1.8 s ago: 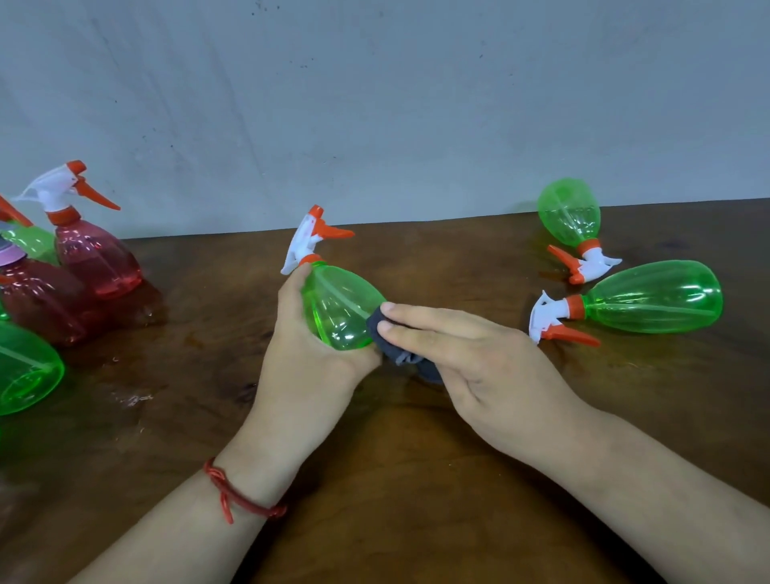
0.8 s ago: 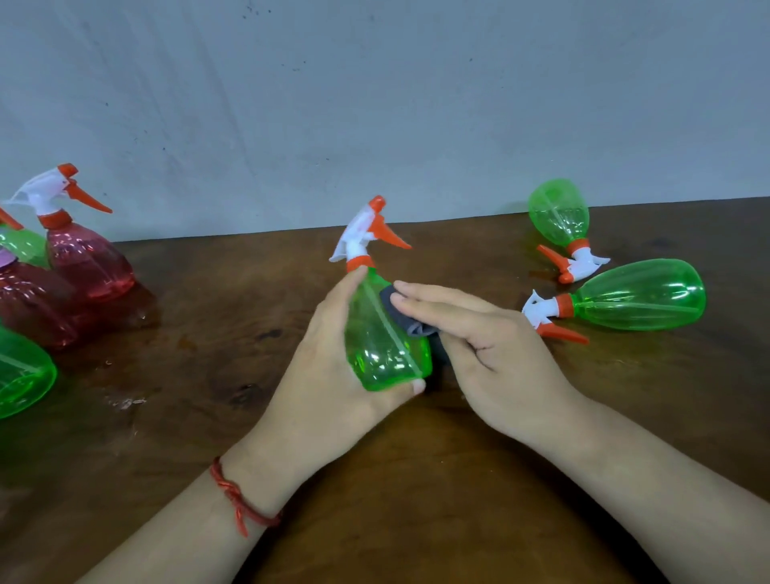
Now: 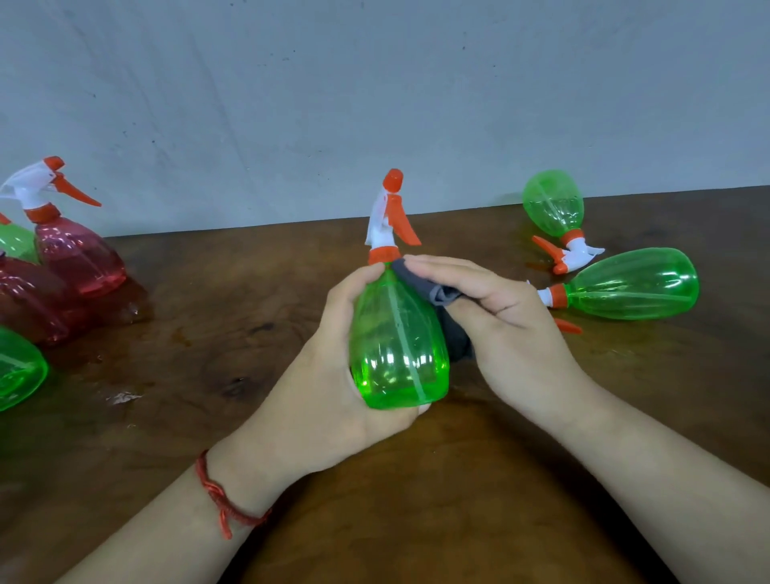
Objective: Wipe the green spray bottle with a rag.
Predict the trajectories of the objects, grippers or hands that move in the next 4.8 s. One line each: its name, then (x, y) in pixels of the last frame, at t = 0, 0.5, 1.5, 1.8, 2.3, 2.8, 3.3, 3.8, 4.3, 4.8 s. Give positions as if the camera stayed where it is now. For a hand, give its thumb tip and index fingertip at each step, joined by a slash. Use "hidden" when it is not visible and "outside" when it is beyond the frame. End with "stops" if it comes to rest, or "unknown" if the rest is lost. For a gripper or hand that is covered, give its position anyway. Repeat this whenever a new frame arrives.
green spray bottle with white and orange trigger: (396, 313) (340, 293) (395, 313) (356, 297) (378, 311) (401, 324) (336, 295) (389, 313) (359, 300) (371, 299)
dark gray rag: (439, 301) (399, 333) (439, 310) (420, 326) (435, 331) (434, 305) (407, 338) (413, 299) (399, 321) (423, 310)
left hand: (425, 408)/(389, 271) (406, 359)/(335, 255) (430, 405)/(395, 273) (412, 363)/(347, 258) (420, 388)/(375, 271) (434, 408)/(396, 273) (402, 352)/(328, 255) (431, 396)/(383, 269) (417, 358)/(351, 264) (423, 363)/(355, 256)
right hand: (452, 301)/(414, 272) (435, 324)/(381, 305) (453, 305)/(412, 272) (447, 316)/(399, 294) (444, 314)/(399, 283) (452, 304)/(409, 277) (440, 325)/(384, 309) (439, 303)/(391, 270) (437, 321)/(381, 296) (439, 305)/(396, 272)

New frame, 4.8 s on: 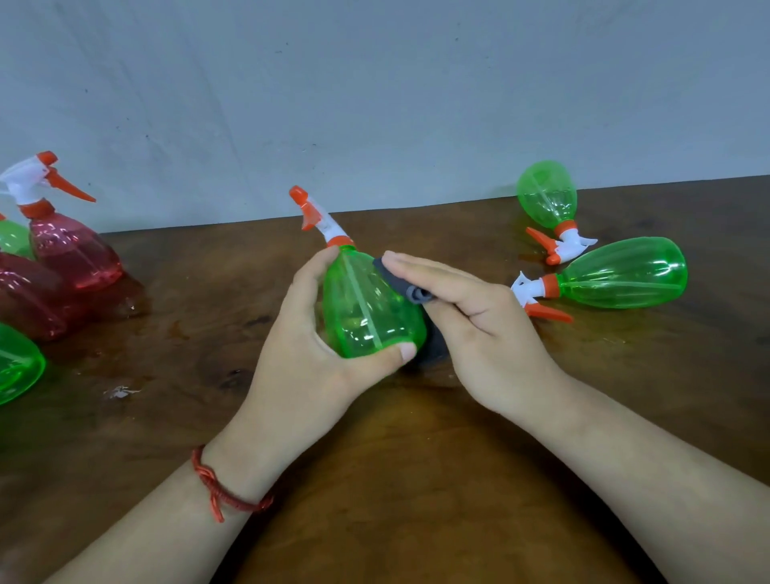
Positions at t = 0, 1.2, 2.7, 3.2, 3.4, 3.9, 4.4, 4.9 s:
green spray bottle with white and orange trigger: (365, 289) (333, 283) (338, 284) (380, 296) (402, 293) (392, 296) (332, 276) (402, 307)
dark gray rag: (416, 300) (406, 321) (406, 312) (441, 322) (463, 302) (445, 296) (412, 319) (451, 304)
left hand: (417, 351)/(348, 247) (398, 333)/(326, 242) (407, 338)/(328, 240) (429, 371)/(365, 248) (433, 391)/(386, 246) (426, 384)/(381, 248) (396, 329)/(326, 239) (433, 392)/(392, 262)
right hand: (432, 295)/(389, 262) (429, 303)/(382, 286) (431, 300)/(384, 286) (436, 291)/(398, 253) (446, 280)/(412, 241) (445, 285)/(409, 253) (439, 304)/(386, 290) (447, 288)/(402, 257)

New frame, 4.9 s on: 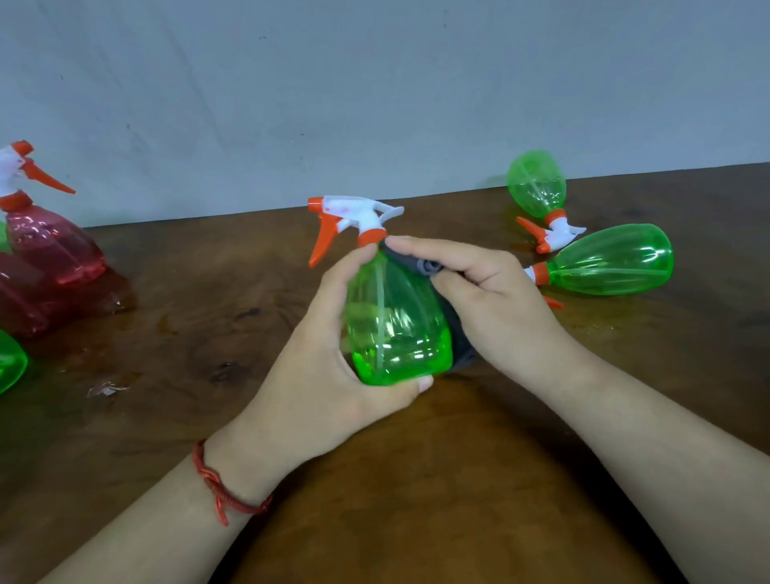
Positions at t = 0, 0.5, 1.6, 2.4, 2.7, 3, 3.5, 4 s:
green spray bottle with white and orange trigger: (392, 295) (384, 290) (390, 288) (360, 277) (390, 286) (362, 275) (368, 286) (315, 263)
dark gray rag: (442, 291) (439, 293) (446, 291) (431, 316) (444, 289) (428, 303) (424, 296) (401, 329)
left hand: (424, 379)/(381, 249) (424, 374)/(373, 242) (420, 381)/(379, 244) (411, 343)/(344, 229) (421, 372)/(378, 241) (407, 347)/(350, 225) (416, 353)/(359, 240) (318, 259)/(291, 214)
right hand: (437, 276)/(391, 244) (430, 276)/(403, 247) (430, 269)/(412, 236) (427, 281)/(394, 244) (435, 271)/(410, 236) (433, 287)/(394, 253) (429, 284)/(386, 260) (410, 289)/(383, 255)

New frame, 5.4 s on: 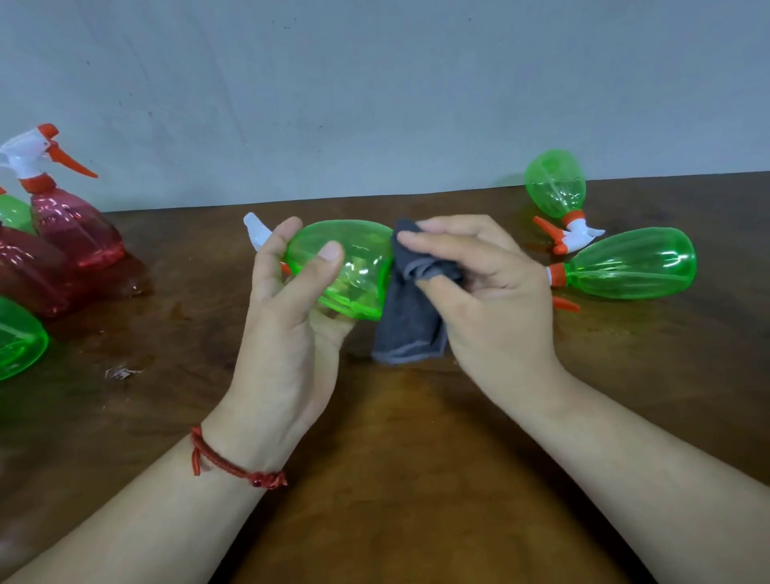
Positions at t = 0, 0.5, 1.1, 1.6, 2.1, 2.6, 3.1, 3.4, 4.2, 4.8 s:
green spray bottle with white and orange trigger: (328, 264) (351, 266) (403, 296) (426, 317) (419, 315) (395, 289) (376, 276) (374, 269) (363, 281) (407, 308)
dark gray rag: (413, 296) (422, 304) (487, 234) (445, 239) (409, 263) (477, 261) (489, 283) (451, 329) (463, 281) (439, 231)
left hand: (342, 250)/(311, 221) (366, 259)/(332, 239) (453, 340)/(358, 218) (464, 368)/(404, 236) (457, 360)/(415, 245) (435, 336)/(365, 224) (421, 313)/(343, 211) (390, 281)/(326, 211) (374, 280)/(354, 214) (407, 306)/(415, 240)
right hand: (420, 271)/(410, 235) (413, 280)/(422, 256) (494, 222)/(496, 183) (475, 246)/(451, 212) (456, 267)/(408, 247) (498, 244)/(460, 212) (507, 252)/(470, 232) (451, 301)/(409, 258) (473, 255)/(463, 195) (474, 247)/(437, 222)

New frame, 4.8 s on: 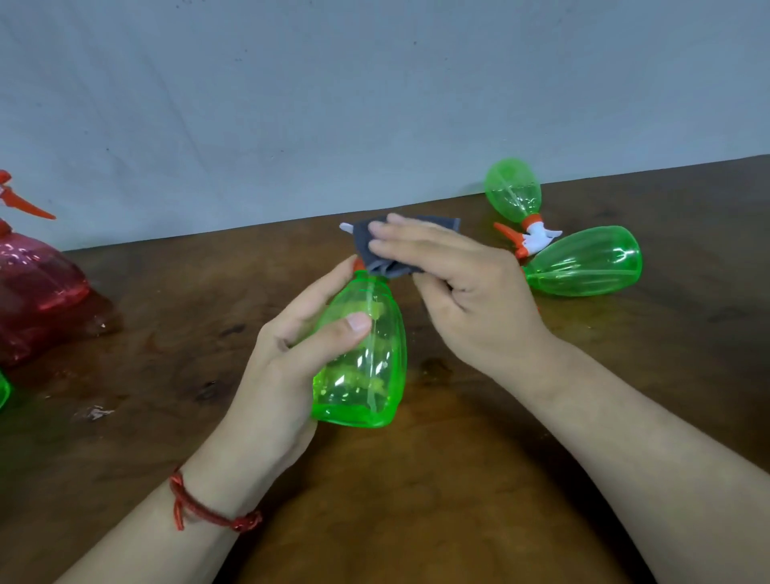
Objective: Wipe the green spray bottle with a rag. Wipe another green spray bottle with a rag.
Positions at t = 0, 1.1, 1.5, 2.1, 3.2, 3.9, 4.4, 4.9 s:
green spray bottle with white and orange trigger: (363, 328) (341, 320) (365, 336) (319, 295) outside (85, 316) (87, 252) (87, 259)
dark gray rag: (392, 249) (414, 292) (391, 268) (413, 333) outside (109, 386) (166, 289) (385, 314)
left hand: (361, 325)/(367, 260) (349, 329)/(343, 254) (380, 345)/(372, 267) (333, 303)/(299, 231) outside (59, 337)/(10, 316) (89, 268)/(32, 268) (366, 284)/(352, 298)
right hand: (427, 261)/(388, 240) (431, 276)/(392, 265) (421, 270)/(378, 244) (419, 306)/(376, 288) outside (79, 339)/(33, 341) (158, 251)/(143, 240) (384, 259)/(359, 236)

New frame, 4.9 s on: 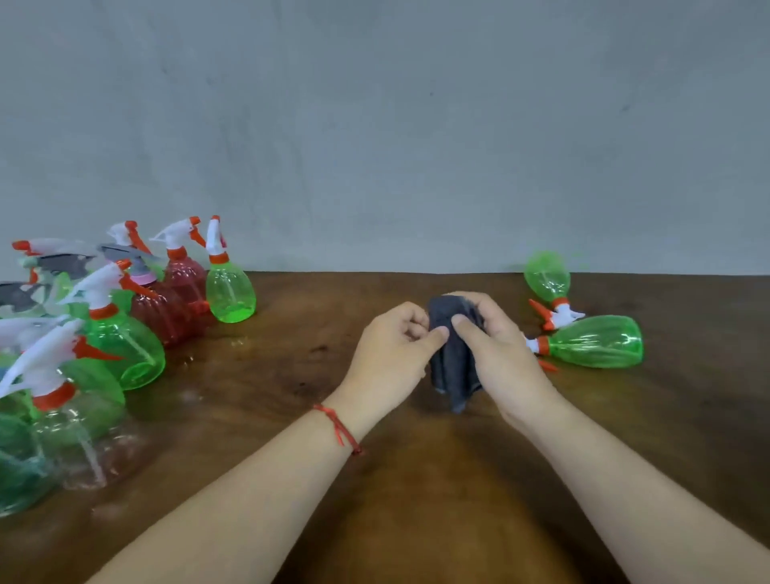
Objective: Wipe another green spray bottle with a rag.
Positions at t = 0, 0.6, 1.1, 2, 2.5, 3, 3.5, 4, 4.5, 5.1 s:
green spray bottle with white and orange trigger: (584, 343) (584, 343) (570, 329) (470, 324) (410, 339) (409, 330) (409, 315) (433, 339) (406, 318) (421, 328)
dark gray rag: (454, 350) (635, 350) (627, 359) (619, 361) (504, 304) (512, 306) (483, 324) (467, 327) (445, 340) (456, 339)
left hand: (443, 329)/(432, 336) (529, 345)/(525, 319) (547, 346)/(529, 352) (496, 333)/(498, 312) (421, 319)/(419, 299) (433, 371)/(399, 305) (420, 339)/(396, 282) (451, 401)/(434, 306) (433, 369)/(403, 286) (444, 388)/(420, 296)
right hand: (457, 315)/(445, 298) (622, 341)/(616, 322) (622, 325)/(619, 364) (595, 341)/(619, 383) (481, 310)/(508, 324) (488, 309)/(514, 324) (490, 299)/(482, 314) (473, 321)/(453, 298) (465, 338)/(438, 321) (462, 330)/(441, 304)

